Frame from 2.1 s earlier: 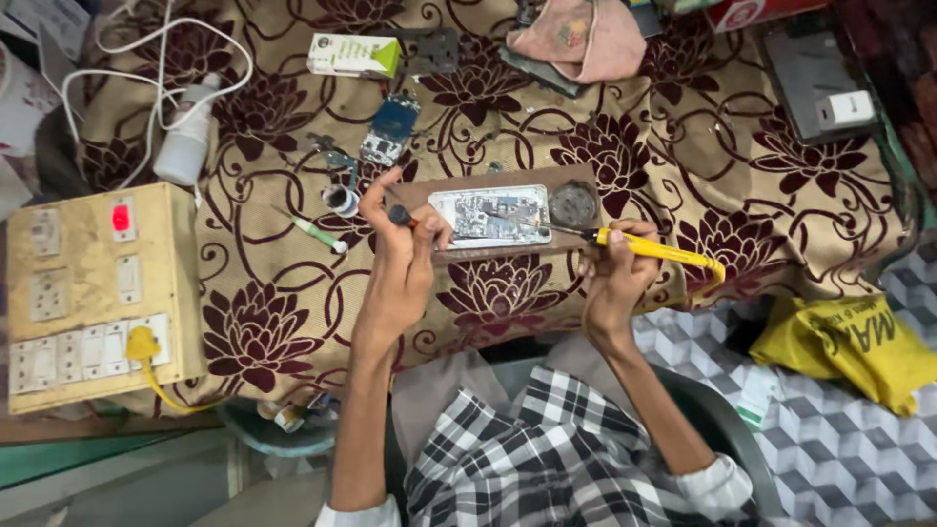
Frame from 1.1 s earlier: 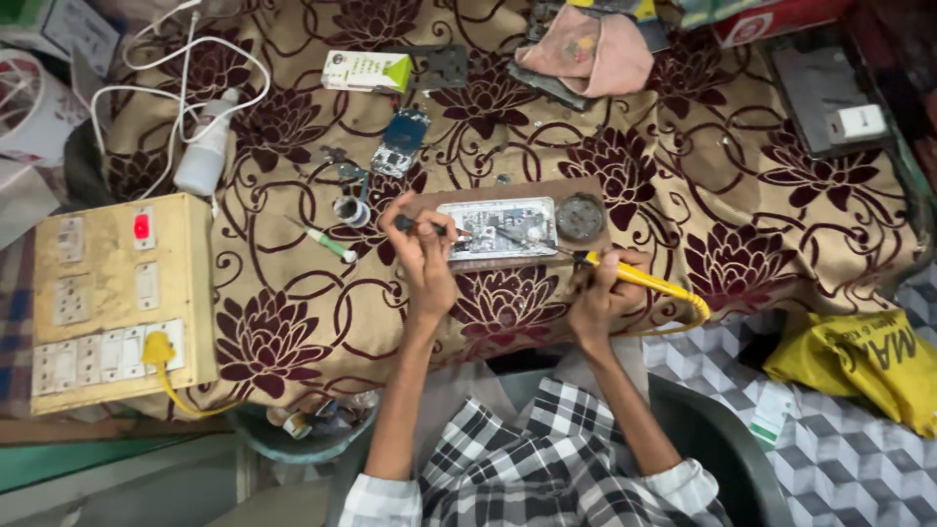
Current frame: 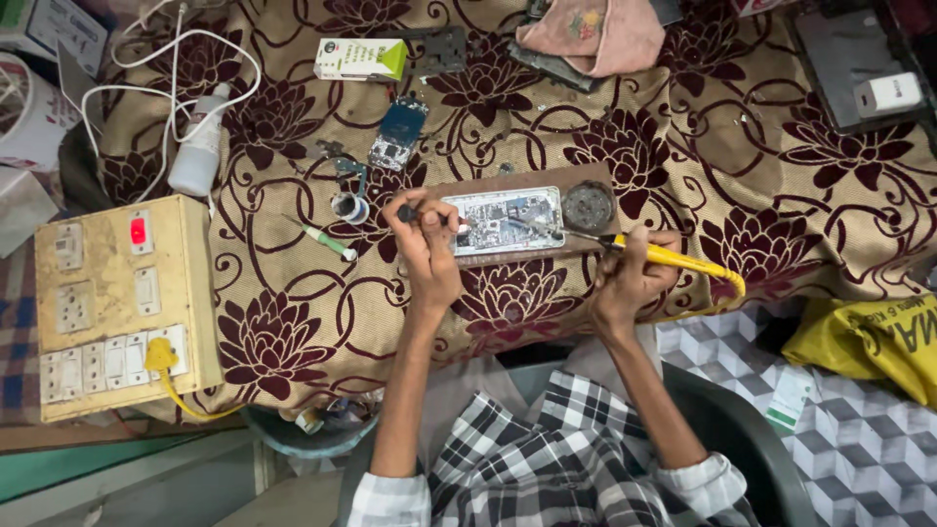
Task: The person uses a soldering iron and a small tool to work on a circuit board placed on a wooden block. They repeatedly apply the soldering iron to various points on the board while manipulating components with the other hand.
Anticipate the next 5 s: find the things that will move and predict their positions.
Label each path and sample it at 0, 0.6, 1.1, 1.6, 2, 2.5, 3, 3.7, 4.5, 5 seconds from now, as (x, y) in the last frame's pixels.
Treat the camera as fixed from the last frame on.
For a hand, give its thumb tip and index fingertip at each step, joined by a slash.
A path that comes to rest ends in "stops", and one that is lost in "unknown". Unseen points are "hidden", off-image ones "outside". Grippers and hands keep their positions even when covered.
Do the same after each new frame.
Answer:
yellow soldering iron: (624, 243) (618, 237) (610, 230) (611, 232) (603, 228) (603, 238) (601, 233) (604, 238) (596, 236) (599, 243)
black and orange screwdriver: (427, 218) (432, 214) (426, 222) (422, 232) (424, 228) (427, 231) (424, 231) (422, 233) (430, 234) (429, 238)
left hand: (427, 211)/(428, 191) (432, 210)/(434, 191) (430, 220)/(422, 194) (423, 226)/(418, 199) (428, 222)/(421, 200) (432, 222)/(424, 212) (430, 222)/(424, 215) (428, 223)/(424, 228) (436, 225)/(429, 235) (436, 225)/(428, 237)
right hand: (647, 230)/(638, 242) (640, 224)/(630, 239) (628, 219)/(625, 228) (625, 220)/(620, 229) (617, 220)/(619, 226) (614, 227)/(621, 237) (613, 223)/(617, 232) (615, 226)/(623, 238) (598, 225)/(606, 234) (608, 233)/(619, 242)

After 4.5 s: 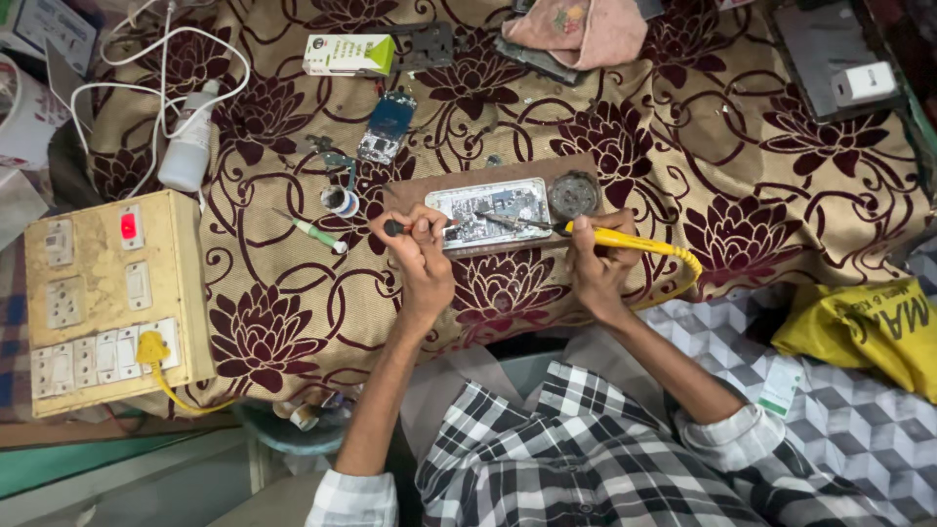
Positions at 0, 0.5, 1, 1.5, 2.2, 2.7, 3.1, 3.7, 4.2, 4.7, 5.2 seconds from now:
right hand: (582, 219)/(590, 227) (592, 227)/(603, 236) (598, 220)/(608, 230) (594, 226)/(608, 236) (595, 224)/(607, 235) (575, 230)/(584, 239) (595, 223)/(601, 231) (579, 226)/(591, 218) (580, 207)/(584, 208) (578, 203)/(581, 211) (587, 211)/(593, 222)

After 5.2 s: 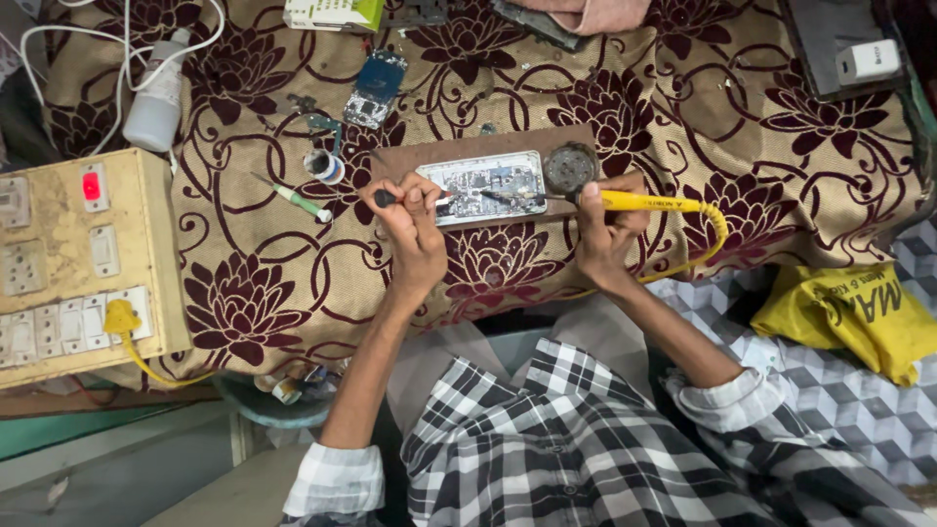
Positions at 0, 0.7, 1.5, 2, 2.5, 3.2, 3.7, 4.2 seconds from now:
yellow soldering iron: (591, 198) (595, 199) (592, 204) (592, 206) (582, 203) (589, 201) (593, 207) (624, 199)
left hand: (412, 189)/(407, 201) (400, 185)/(399, 193) (414, 185)/(406, 198) (412, 185)/(406, 197) (413, 183)/(408, 199) (417, 186)/(411, 198) (418, 185)/(409, 202) (391, 191)/(394, 192)
right hand: (590, 185)/(595, 197) (594, 186)/(602, 195) (591, 193)/(599, 199) (593, 197)/(598, 203) (580, 194)/(589, 197) (584, 190)/(590, 199) (592, 198)/(601, 204) (619, 187)/(620, 186)

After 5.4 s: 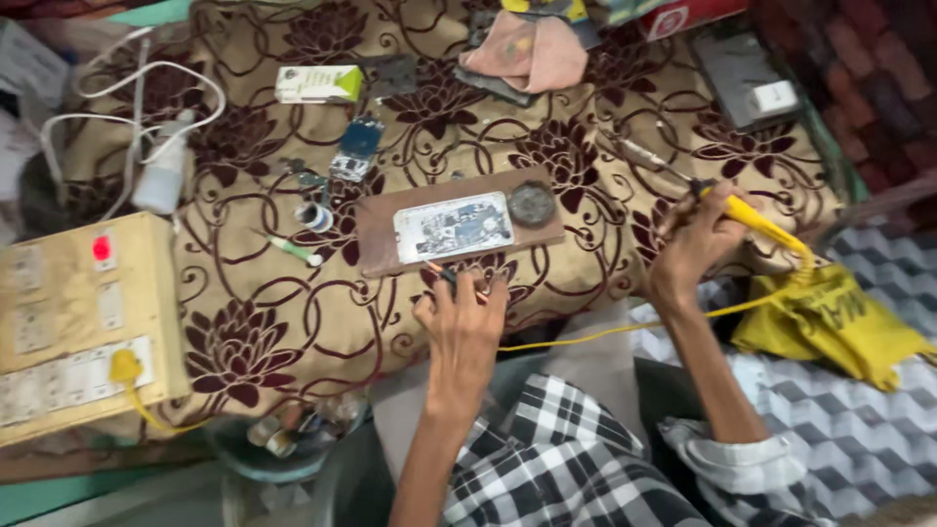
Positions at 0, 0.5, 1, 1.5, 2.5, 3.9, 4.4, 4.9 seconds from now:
yellow soldering iron: (713, 196) (707, 203) (703, 198) (706, 197) (694, 209) (637, 271) (648, 271) (646, 275)
black and orange screwdriver: (447, 275) (442, 240) (548, 256) hidden hidden (385, 247) stops
round metal tin: (531, 203) (531, 203) (531, 203) (531, 203) (531, 203) (512, 233) (521, 241) (508, 243)
left hand: (488, 304)/(492, 279) (457, 251)/(463, 226) (567, 241)/(509, 198) (531, 278)/(506, 217) (422, 249)/(395, 210) (522, 266)/(492, 201) (531, 272)/(497, 209) (513, 269)/(489, 217)
right hand: (723, 189)/(708, 201) (718, 196)/(717, 199) (710, 194)/(711, 194) (722, 194)/(722, 193) (713, 202)/(706, 207) (651, 277)/(666, 265) (666, 274)/(679, 266) (659, 265)/(674, 270)

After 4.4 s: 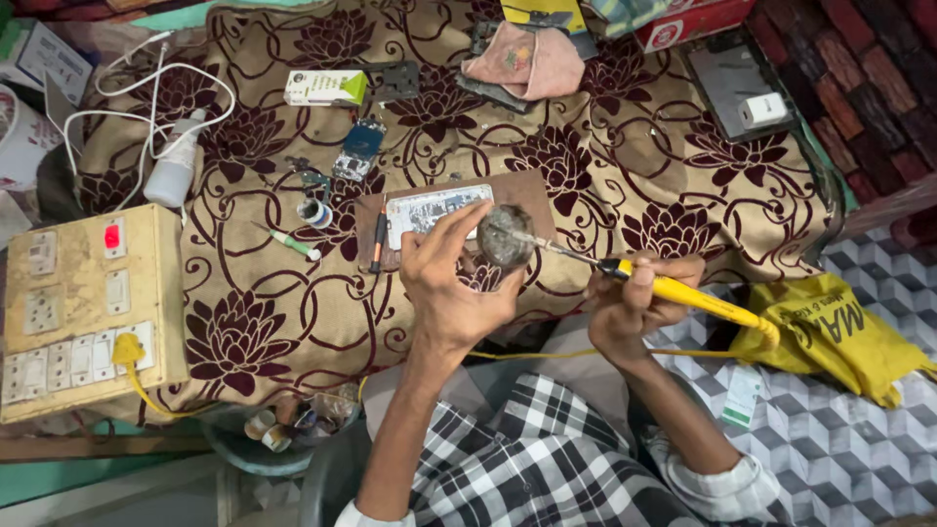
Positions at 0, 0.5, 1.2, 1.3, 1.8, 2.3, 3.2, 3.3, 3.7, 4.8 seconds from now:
yellow soldering iron: (630, 271) (627, 274) (626, 266) (613, 273) (609, 284) (609, 292) (688, 216) (666, 224) (555, 257) (551, 254)
black and orange screwdriver: (379, 240) (379, 240) (379, 240) (379, 240) (379, 240) (379, 240) (379, 240) (379, 240) (379, 240) (328, 276)
round metal tin: (505, 236) (492, 237) (490, 248) (479, 243) (476, 255) (472, 248) (508, 221) stops
left hand: (515, 267)/(482, 204) (497, 263)/(473, 210) (489, 264)/(469, 227) (480, 265)/(454, 225) (482, 273)/(447, 235) (480, 275)/(441, 233) (553, 234)/(484, 214) (552, 243)/(457, 198) (373, 275)/(299, 288) (324, 276)/(323, 270)
right hand: (646, 273)/(661, 268) (638, 263)/(654, 270) (634, 272)/(638, 253) (623, 270)/(626, 264) (617, 285)/(618, 267) (627, 281)/(622, 278) (716, 217)/(690, 220) (689, 221)/(666, 218) (552, 260)/(556, 251) (543, 267)/(553, 247)

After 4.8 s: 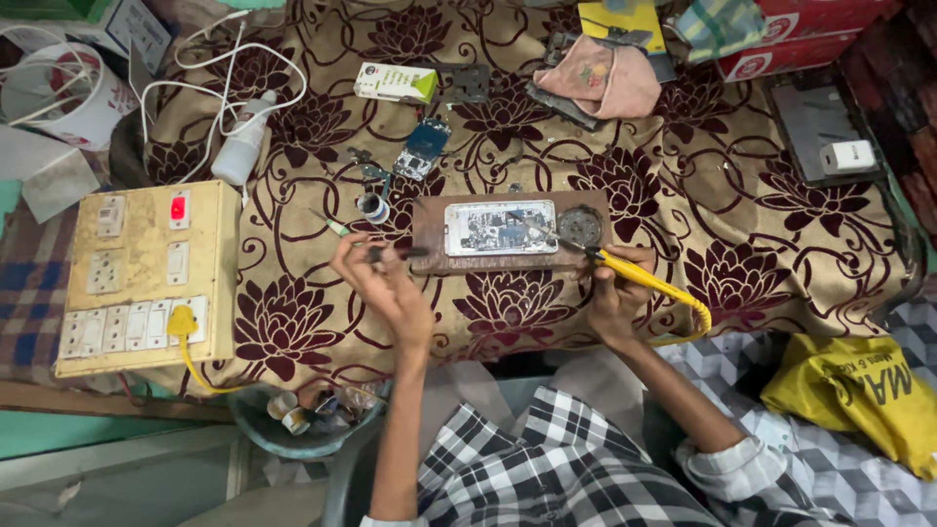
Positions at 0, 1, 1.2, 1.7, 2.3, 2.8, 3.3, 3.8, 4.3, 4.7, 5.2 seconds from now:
yellow soldering iron: (611, 259) (597, 260) (594, 259) (598, 245) (589, 253) (588, 249) (587, 248) (580, 253) (581, 259) stops
black and orange screwdriver: (392, 253) (440, 225) (441, 230) (442, 229) (438, 237) stops
left hand: (386, 252)/(385, 246) (428, 221)/(442, 227) (429, 230)/(445, 232) (443, 231)/(449, 224) (440, 236)/(437, 212) (441, 237)/(440, 217) (437, 236)/(438, 213) (440, 233)/(440, 215) (442, 236)/(436, 240) stops
right hand: (602, 271)/(612, 252) (596, 259)/(600, 252) (591, 255)/(595, 251) (599, 249)/(604, 240) (590, 248)/(590, 244) (588, 241)/(586, 239) (586, 243)/(582, 243) (580, 247)/(582, 245) (578, 253)/(587, 257) stops

